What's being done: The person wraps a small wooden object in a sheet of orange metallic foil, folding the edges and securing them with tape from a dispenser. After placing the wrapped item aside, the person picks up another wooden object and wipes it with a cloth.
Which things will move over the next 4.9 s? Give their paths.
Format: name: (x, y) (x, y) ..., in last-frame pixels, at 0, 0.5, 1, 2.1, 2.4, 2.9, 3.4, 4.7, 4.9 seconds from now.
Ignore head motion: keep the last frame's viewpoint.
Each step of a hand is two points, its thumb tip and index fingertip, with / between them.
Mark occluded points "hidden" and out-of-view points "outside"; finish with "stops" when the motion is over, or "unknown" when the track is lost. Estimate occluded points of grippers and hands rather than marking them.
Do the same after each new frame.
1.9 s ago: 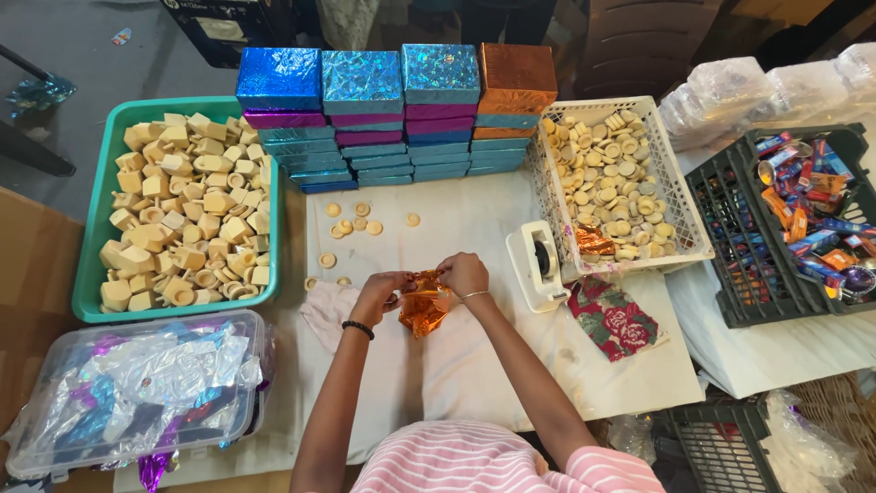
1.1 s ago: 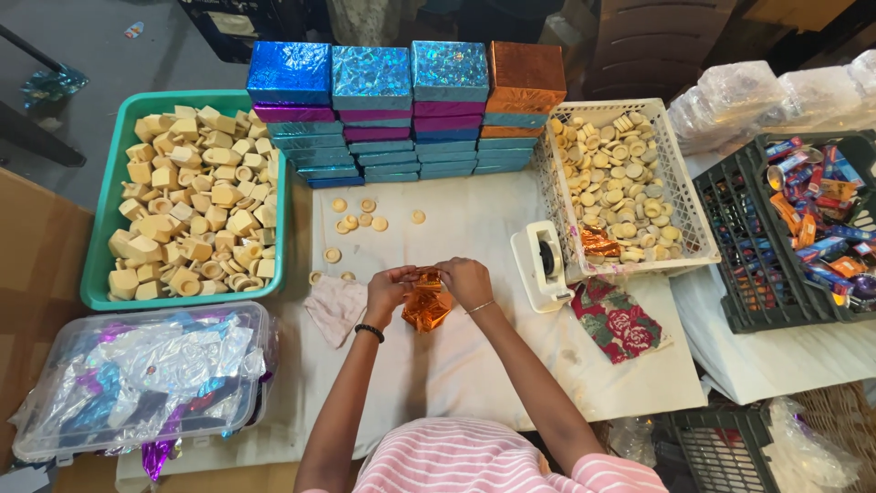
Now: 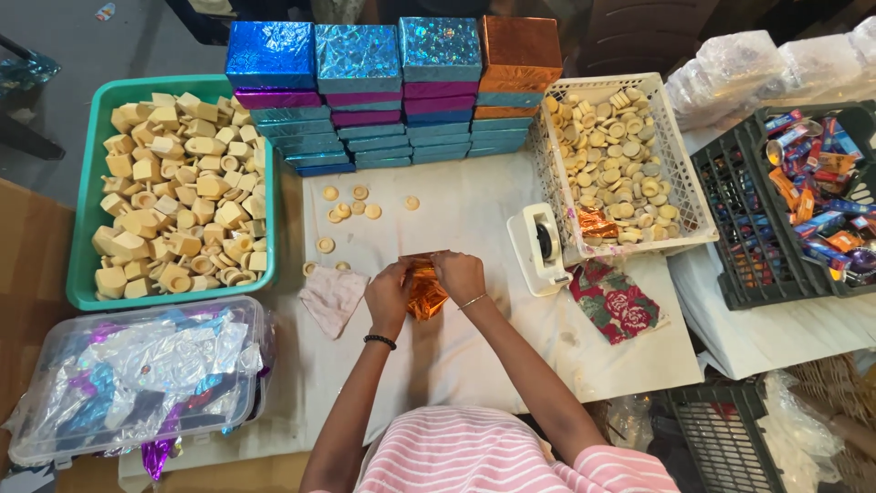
box wrapped in orange metallic foil: (424, 286) (423, 286) (424, 283) (418, 272) stops
left hand: (410, 273)/(409, 260) (408, 276)/(412, 266) (403, 272)/(410, 269) (400, 265)/(403, 261) (398, 263)/(401, 258) (397, 259)/(400, 255) (395, 260)/(402, 254) (394, 265)/(402, 262) (395, 270)/(404, 267)
right hand: (436, 261)/(433, 260) (439, 263)/(433, 260) (435, 265)/(433, 259) (558, 268)/(559, 271) (555, 270)/(558, 270) (560, 272)/(560, 277) (560, 286)/(564, 293) (576, 286)/(580, 293) (545, 291)/(548, 291)

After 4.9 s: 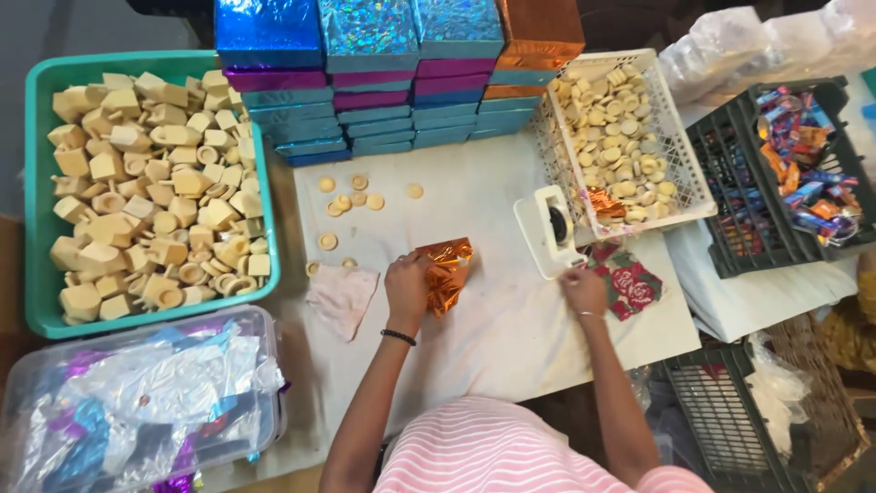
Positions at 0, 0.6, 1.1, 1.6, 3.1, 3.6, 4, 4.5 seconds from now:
left hand: (422, 268)/(430, 264) (422, 278)/(430, 267) (425, 281)/(433, 269) (424, 280)/(432, 270) (431, 316)/(434, 298) (439, 317)/(433, 292) (433, 320)/(436, 312) (430, 313)/(427, 304)
right hand: (560, 277)/(562, 276) (449, 258)/(454, 239) (445, 267)/(459, 234) (445, 270)/(457, 238) (461, 286)/(477, 261) (470, 278)/(473, 258) (455, 304)/(475, 284) (470, 307)/(474, 303)

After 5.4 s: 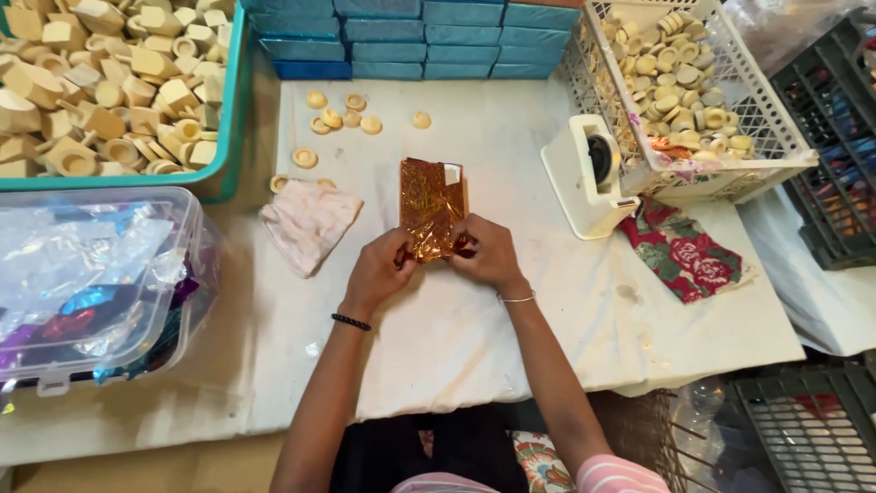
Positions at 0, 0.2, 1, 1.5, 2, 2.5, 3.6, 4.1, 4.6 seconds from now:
left hand: (412, 259)/(407, 248) (416, 263)/(408, 250) (427, 256)/(422, 213) (440, 278)/(430, 211) (434, 266)/(425, 208) (446, 272)/(439, 215) (393, 219)/(411, 207) (419, 234)/(412, 205) (423, 251)/(417, 204)
right hand: (449, 254)/(458, 239) (448, 255)/(457, 242) (482, 220)/(468, 233) (460, 260)/(467, 242) (473, 260)/(478, 253) (471, 266)/(481, 257) (446, 225)/(428, 218) (448, 246)/(444, 232) (450, 250)/(444, 232)

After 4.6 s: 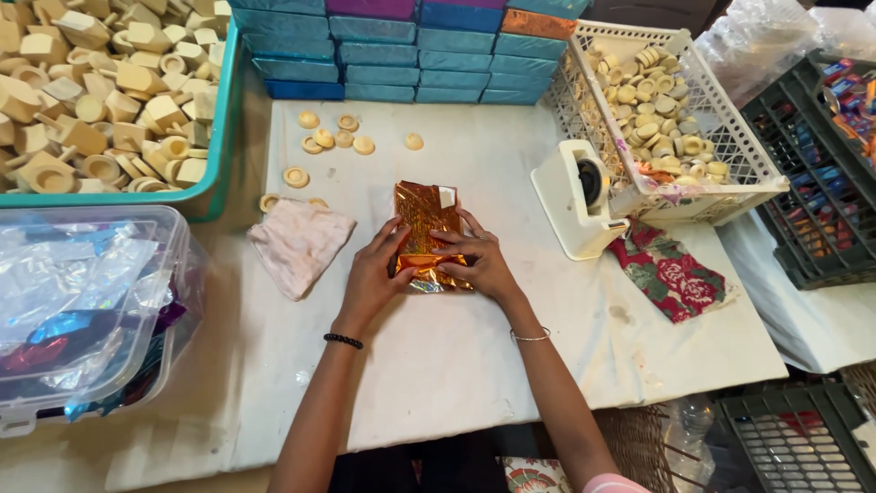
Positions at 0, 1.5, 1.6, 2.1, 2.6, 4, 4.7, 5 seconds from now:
left hand: (416, 272)/(409, 226) (420, 282)/(420, 275) (420, 281)/(422, 272) (428, 269)/(427, 227) stops
right hand: (441, 271)/(435, 253) (439, 274)/(432, 260) (439, 275)/(433, 260) (440, 273)/(433, 260) (452, 280)/(438, 257) (450, 275)/(443, 270) stops

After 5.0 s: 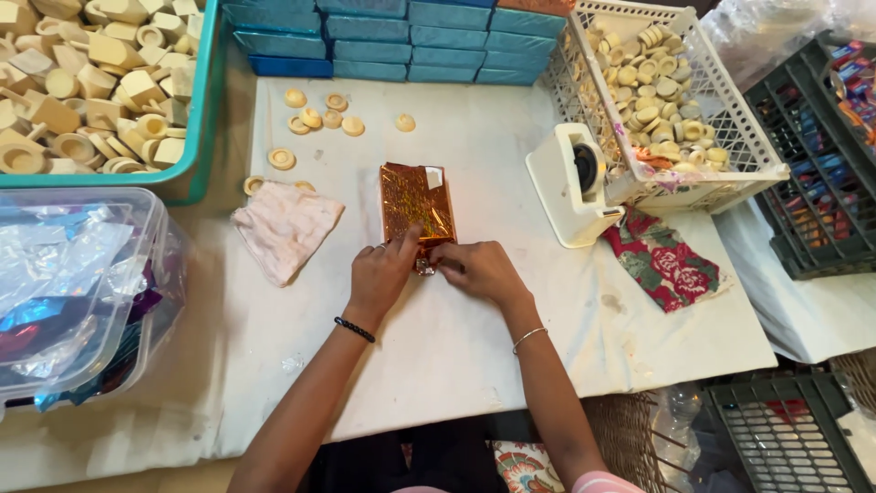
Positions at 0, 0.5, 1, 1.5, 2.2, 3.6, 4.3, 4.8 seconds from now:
left hand: (405, 251)/(414, 219) (425, 282)/(419, 221) (401, 260)/(405, 249) (405, 265)/(409, 261) (408, 267)/(407, 261) (404, 261)/(401, 252) (404, 248)/(418, 228) (405, 252)/(419, 234)
right hand: (444, 269)/(436, 259) (441, 259)/(445, 252) (440, 264)/(432, 254) (433, 267)/(435, 257) (437, 264)/(438, 257) (437, 259)/(441, 256) (446, 260)/(451, 254) (612, 218)/(616, 214)

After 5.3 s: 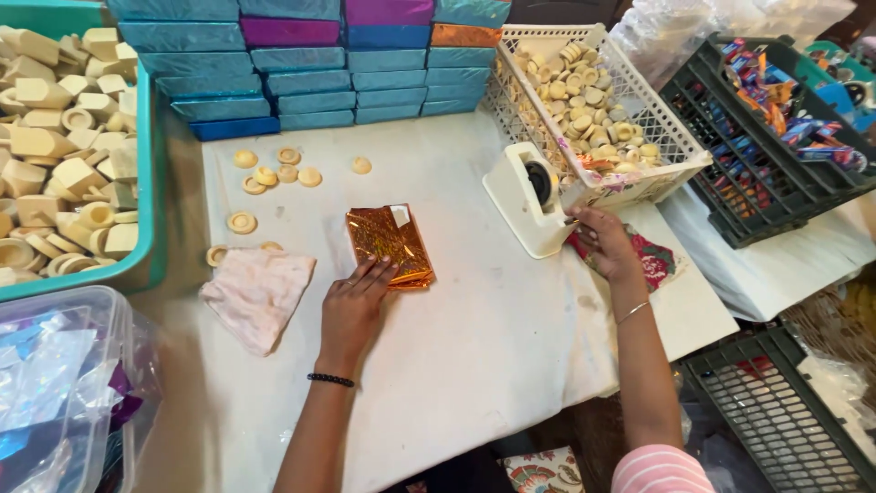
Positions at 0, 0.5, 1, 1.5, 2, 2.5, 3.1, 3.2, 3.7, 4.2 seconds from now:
right hand: (577, 211)/(570, 216) (589, 216)/(573, 219) (588, 220)/(575, 225) (581, 223)/(574, 227) (576, 227)/(574, 232) (575, 230)/(577, 229) (436, 304)/(435, 294) (415, 311)/(413, 300) (409, 293)/(408, 281) (406, 285)/(407, 266)

